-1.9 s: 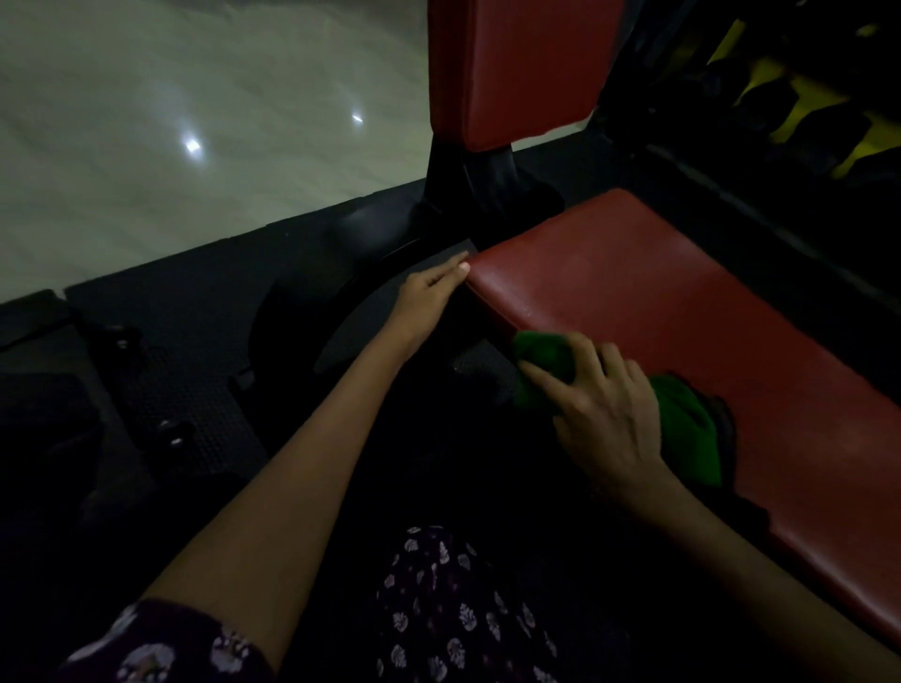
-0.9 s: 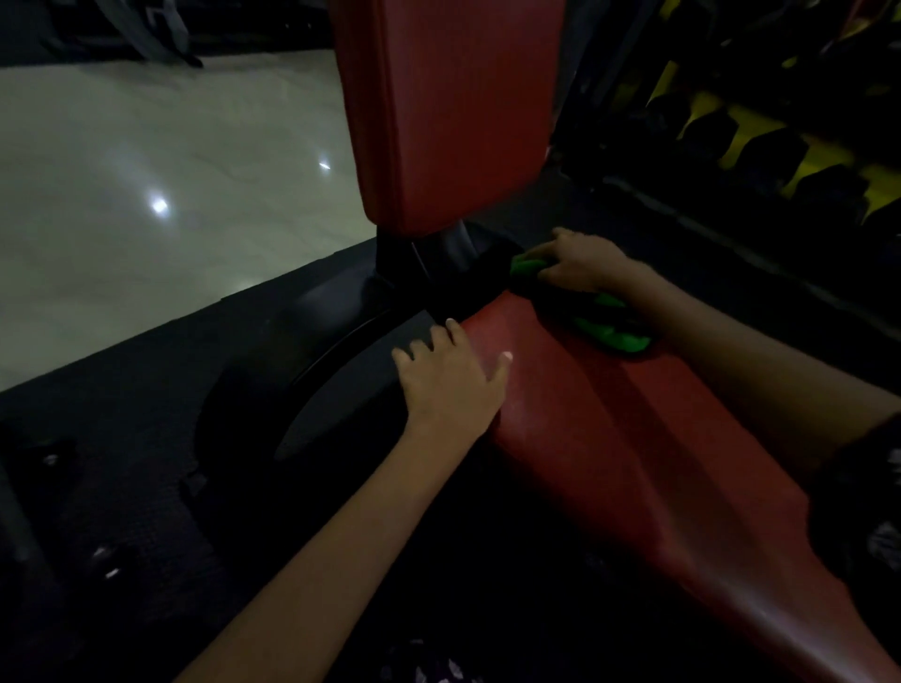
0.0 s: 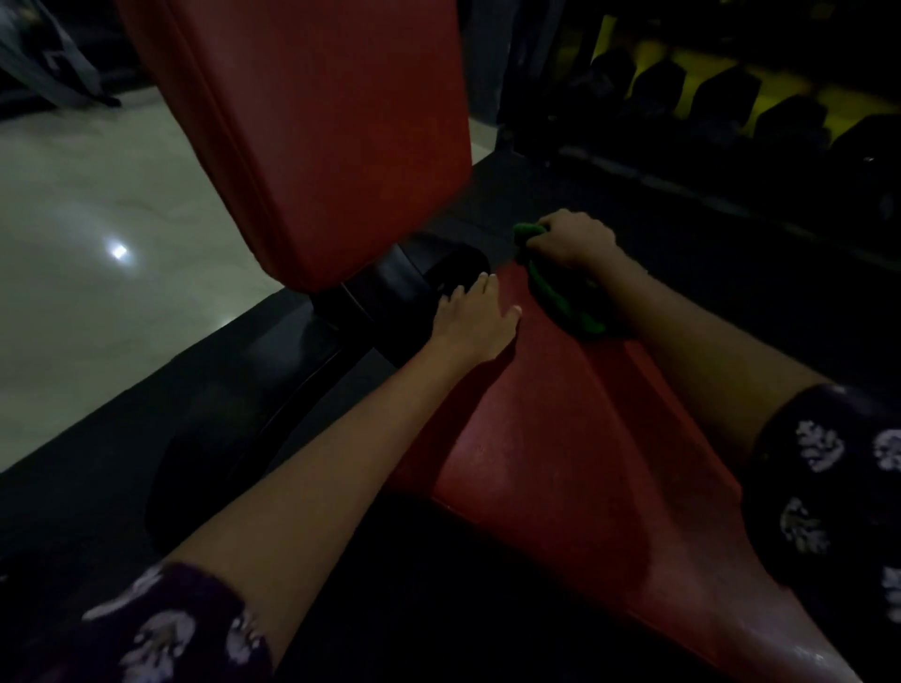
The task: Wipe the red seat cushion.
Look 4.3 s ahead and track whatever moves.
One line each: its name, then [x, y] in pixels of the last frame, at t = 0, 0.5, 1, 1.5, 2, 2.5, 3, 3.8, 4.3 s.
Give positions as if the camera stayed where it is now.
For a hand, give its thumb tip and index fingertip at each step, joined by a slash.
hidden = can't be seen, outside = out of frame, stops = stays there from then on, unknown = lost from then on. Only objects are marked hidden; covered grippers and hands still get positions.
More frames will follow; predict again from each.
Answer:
green cleaning cloth: [563, 289] [594, 287] [625, 309] [763, 381] outside outside outside outside outside
left hand: [517, 301]/[493, 268] [560, 271]/[556, 243] [560, 273]/[556, 245] [682, 326]/[679, 287] [689, 334]/[681, 307] [850, 441]/[807, 373] [852, 451]/[810, 381] [770, 527]/[741, 450] outside/[828, 540]
right hand: [531, 238]/[538, 238] [564, 243]/[584, 249] [589, 263]/[611, 268] [698, 327]/[697, 321] [838, 402]/[844, 403] outside outside [887, 589]/[872, 513] outside

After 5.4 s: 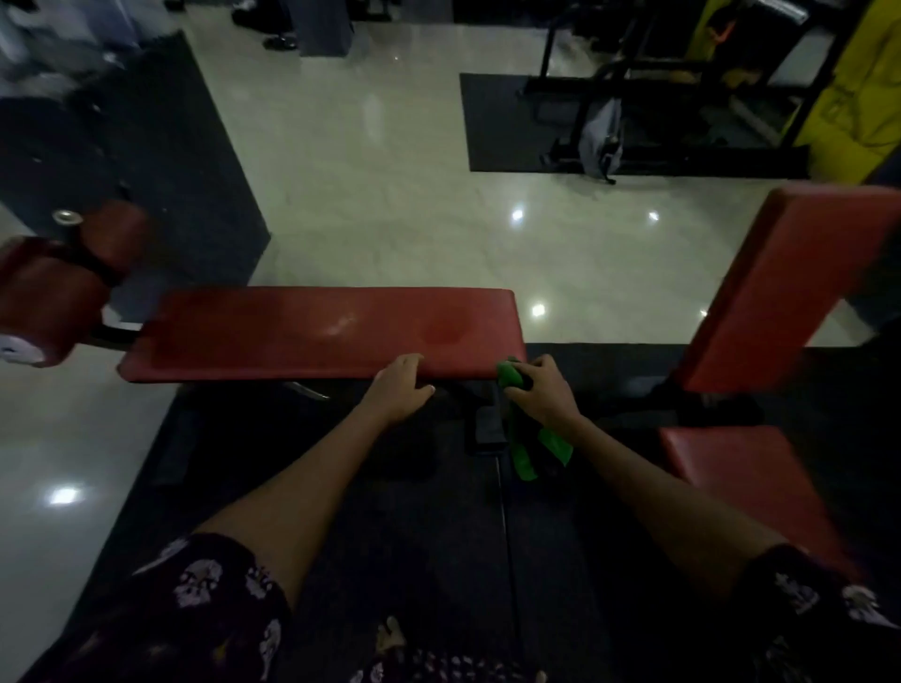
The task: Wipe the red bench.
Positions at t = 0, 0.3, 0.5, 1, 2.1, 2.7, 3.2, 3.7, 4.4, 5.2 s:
green cleaning cloth: [532, 430] [485, 417] [500, 393] [508, 360] [503, 342] [497, 316] [497, 310] [490, 312] [430, 340] [425, 325]
left hand: [427, 386]/[412, 354] [393, 376]/[382, 348] [412, 357]/[402, 332] [454, 344]/[443, 328] [424, 334]/[414, 322] [427, 335]/[414, 320] [427, 335]/[414, 321] [426, 332]/[415, 322] [385, 328]/[374, 319] [373, 317]/[363, 309]
right hand: [498, 389]/[506, 363] [455, 378]/[461, 356] [473, 357]/[482, 341] [487, 338]/[498, 328] [490, 341]/[498, 326] [484, 301]/[496, 291] [484, 295]/[493, 284] [479, 300]/[489, 289] [418, 343]/[422, 323] [406, 323]/[411, 308]

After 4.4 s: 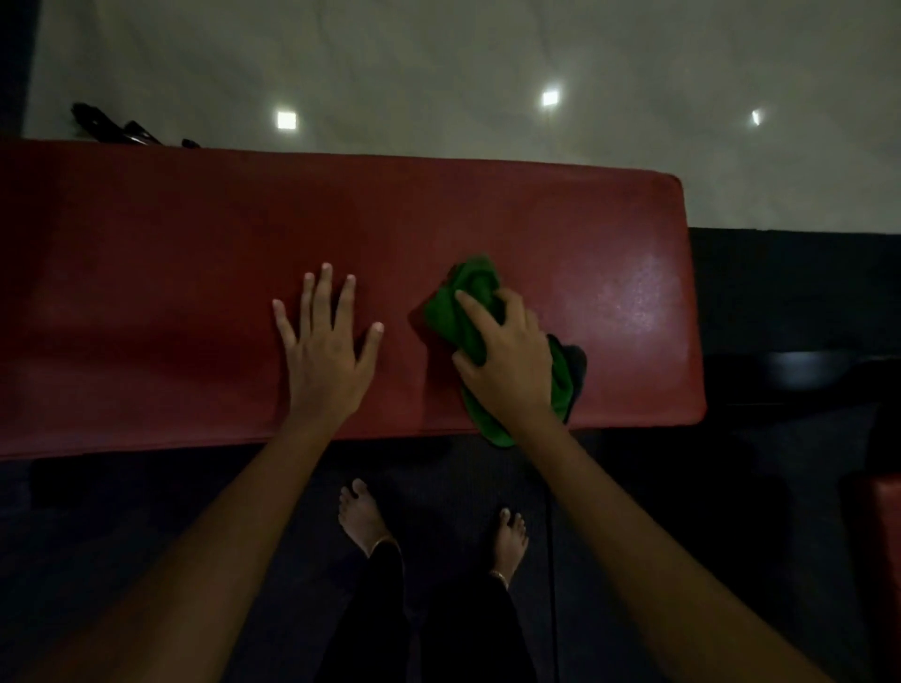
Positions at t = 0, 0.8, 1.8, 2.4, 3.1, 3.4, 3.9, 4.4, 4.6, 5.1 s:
green cleaning cloth: [500, 352] [486, 305] [469, 224] [347, 331] [438, 392] [291, 400] [241, 377] [204, 305] [261, 291] [233, 226]
left hand: [381, 317]/[346, 274] [343, 279]/[309, 243] [335, 277]/[292, 234] [239, 295]/[213, 247] [237, 297]/[216, 250] [236, 295]/[212, 243] [41, 301]/outside [33, 299]/[9, 255] [31, 301]/[9, 259] [45, 300]/[22, 261]
right hand: [469, 356]/[478, 298] [434, 293]/[445, 245] [424, 203]/[441, 151] [319, 345]/[322, 285] [407, 397]/[428, 341] [259, 424]/[261, 358] [207, 395]/[200, 330] [161, 304]/[154, 243] [254, 264]/[247, 213] [207, 219]/[202, 163]

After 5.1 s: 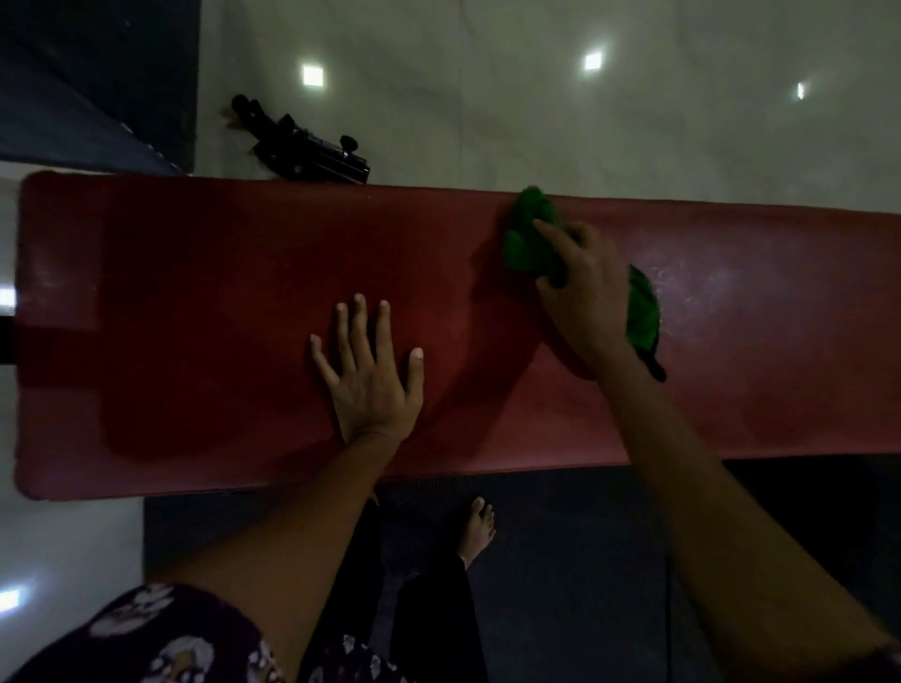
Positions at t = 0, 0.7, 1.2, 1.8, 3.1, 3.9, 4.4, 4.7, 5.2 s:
green cleaning cloth: [577, 279] [459, 246] [344, 242] [160, 193] [140, 355] [284, 414] [242, 392] [346, 430] [407, 458]
left hand: [413, 344]/[375, 303] [260, 313]/[199, 272] [250, 311]/[202, 272] [119, 365]/[53, 351] [70, 430]/[39, 393] [51, 431]/[39, 379] [102, 401]/[43, 369] [193, 379]/[153, 329] [335, 338]/[318, 289]
right hand: [549, 270]/[549, 218] [399, 224]/[418, 170] [285, 232]/[292, 162] [79, 194]/[61, 133] [48, 396]/[11, 333] [218, 394]/[223, 334] [185, 396]/[140, 339] [296, 432]/[298, 372] [366, 454]/[366, 396]

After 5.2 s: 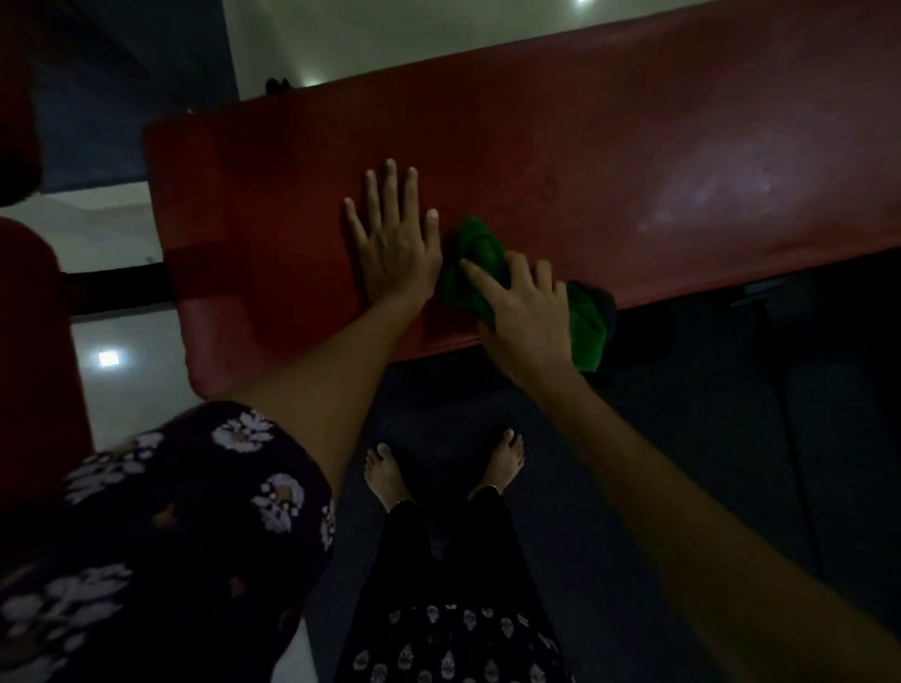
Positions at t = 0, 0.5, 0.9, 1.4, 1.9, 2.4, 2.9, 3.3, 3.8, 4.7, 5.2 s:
green cleaning cloth: [524, 296] [542, 254] [568, 234] [580, 189] [617, 197] [705, 254] [760, 261] [737, 278] [778, 279] [898, 217] outside
left hand: [428, 206]/[403, 165] [430, 208]/[406, 170] [449, 142]/[432, 98] [467, 134]/[450, 91] [464, 139]/[448, 91] [597, 140]/[592, 83] [656, 161]/[619, 108] [654, 163]/[620, 108] [652, 167]/[619, 110] [842, 135]/[842, 95] outside
right hand: [483, 301]/[472, 244] [510, 244]/[496, 188] [520, 238]/[516, 178] [541, 176]/[543, 114] [607, 173]/[623, 112] [667, 258]/[693, 194] [727, 264]/[746, 215] [722, 277]/[737, 228] [737, 275]/[760, 224] [883, 203]/[894, 152] outside

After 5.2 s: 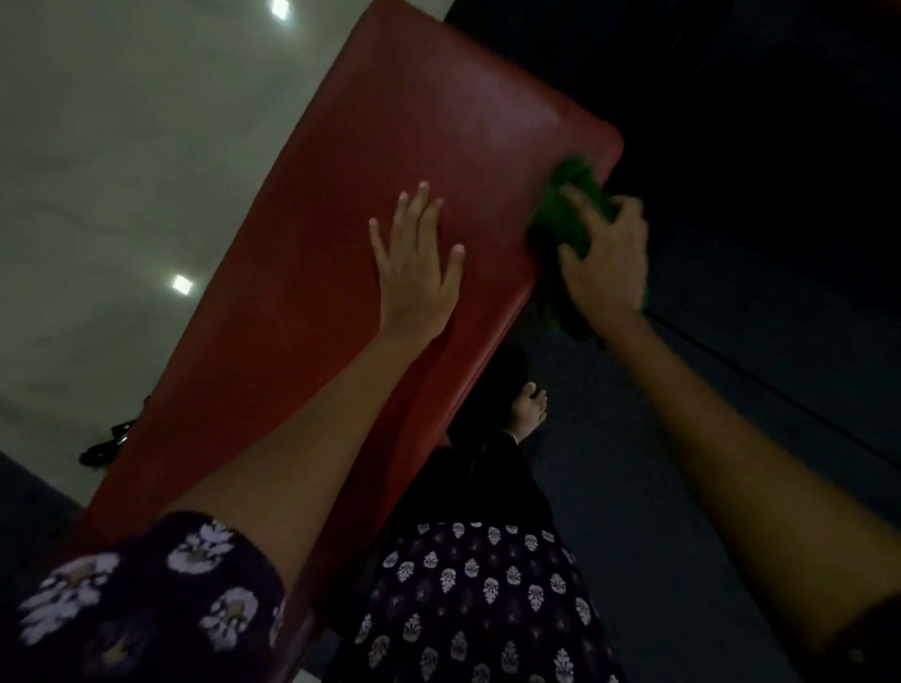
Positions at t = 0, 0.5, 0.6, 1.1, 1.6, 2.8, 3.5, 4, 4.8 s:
green cleaning cloth: [580, 239] [592, 271] [636, 194] [614, 124] [593, 96] [542, 60] [517, 60] [635, 158] outside
left hand: [456, 243]/[433, 203] [532, 178]/[514, 130] [529, 178]/[510, 133] [530, 181]/[512, 131] [418, 61]/[360, 40] [421, 73]/[362, 51] [422, 73]/[364, 54] [432, 77]/[371, 52] outside
right hand: [564, 245]/[568, 185] [607, 249]/[623, 207] [643, 183]/[657, 126] [580, 95]/[576, 62] [545, 82]/[527, 54] [523, 68]/[495, 45] [493, 60]/[468, 34] [608, 138]/[594, 104] outside

